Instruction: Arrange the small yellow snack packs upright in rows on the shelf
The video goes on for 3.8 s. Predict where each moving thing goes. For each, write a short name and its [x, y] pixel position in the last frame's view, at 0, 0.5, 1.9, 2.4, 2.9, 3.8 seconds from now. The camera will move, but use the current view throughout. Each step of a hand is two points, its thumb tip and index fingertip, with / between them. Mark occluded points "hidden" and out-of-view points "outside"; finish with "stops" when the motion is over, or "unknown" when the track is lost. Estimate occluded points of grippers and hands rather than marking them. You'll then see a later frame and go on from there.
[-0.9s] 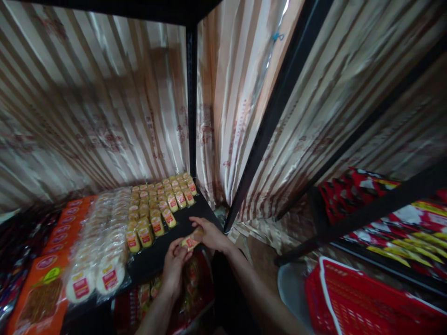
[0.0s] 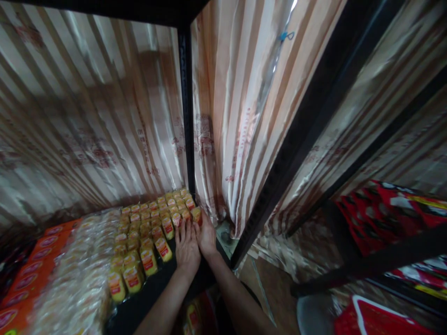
right hand: [198, 223]/[201, 208] [194, 218]/[198, 206] outside unknown

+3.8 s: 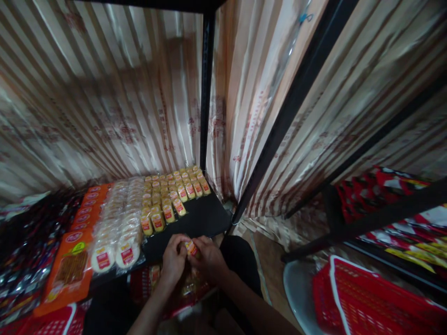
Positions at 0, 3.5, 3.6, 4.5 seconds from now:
small yellow snack pack: [191, 248] [186, 200] stops
small yellow snack pack: hidden [192, 262] [192, 266] [204, 208]
right hand: [191, 256]/[190, 246] [197, 262]/[197, 262] [200, 265]/[198, 261] [202, 215]/[204, 208]

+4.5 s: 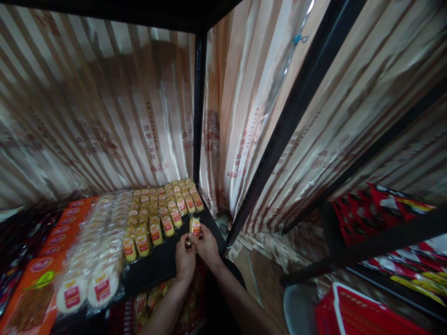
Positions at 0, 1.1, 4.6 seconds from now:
small yellow snack pack: [195, 227] [185, 213] [184, 212]
left hand: [194, 242]/[191, 236] [182, 237]/[184, 226] [157, 313]/[158, 301]
right hand: [192, 236]/[195, 227] [188, 220]/[187, 213] unknown

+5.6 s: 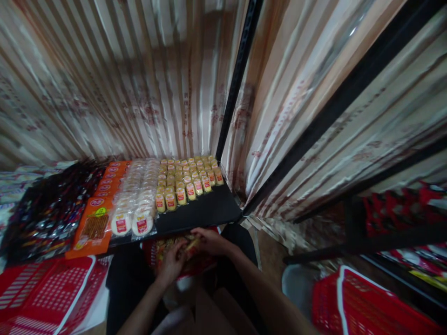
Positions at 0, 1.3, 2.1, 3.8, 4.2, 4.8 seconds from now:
small yellow snack pack: [192, 245] [219, 197] [217, 182] stops
left hand: [185, 252]/[188, 243] [214, 201]/[212, 194] [211, 199]/[212, 192] unknown
right hand: [198, 246]/[190, 236] [220, 204]/[222, 197] [217, 187]/[219, 183] [185, 246]/[183, 249] [187, 246]/[184, 248] [198, 235]/[197, 240]

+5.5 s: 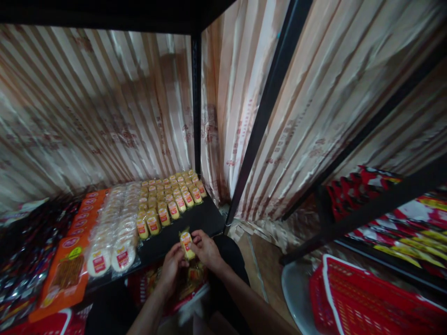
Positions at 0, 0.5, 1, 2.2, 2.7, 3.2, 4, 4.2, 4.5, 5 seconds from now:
small yellow snack pack: [187, 245] [191, 227] [190, 211] [183, 210] stops
small yellow snack pack: hidden hidden hidden hidden hidden hidden [179, 260] [181, 253] [187, 245] [197, 221]
left hand: [186, 249]/[187, 245] [193, 230]/[192, 226] [190, 222]/[187, 216] [180, 261]/[187, 260] [160, 288]/[162, 279] [162, 288]/[165, 281] [172, 272]/[172, 262] [173, 262]/[172, 253] [178, 248]/[179, 239] [190, 228]/[189, 213]
right hand: [190, 245]/[191, 238] [195, 239]/[194, 230] [193, 219]/[192, 211] [188, 235]/[184, 233] unknown

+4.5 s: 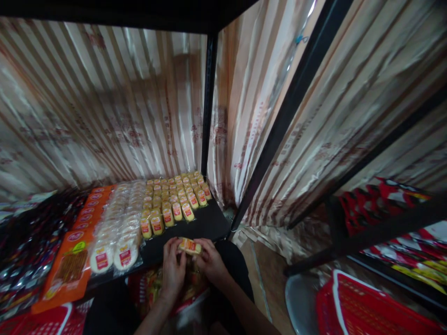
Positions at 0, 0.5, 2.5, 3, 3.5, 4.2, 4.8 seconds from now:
small yellow snack pack: [190, 247] [201, 223] [196, 205] stops
small yellow snack pack: hidden hidden hidden hidden [167, 284] [178, 248] [179, 217]
left hand: [181, 249]/[183, 240] [193, 229]/[193, 214] unknown
right hand: [197, 254]/[193, 241] [203, 230]/[204, 219] unknown

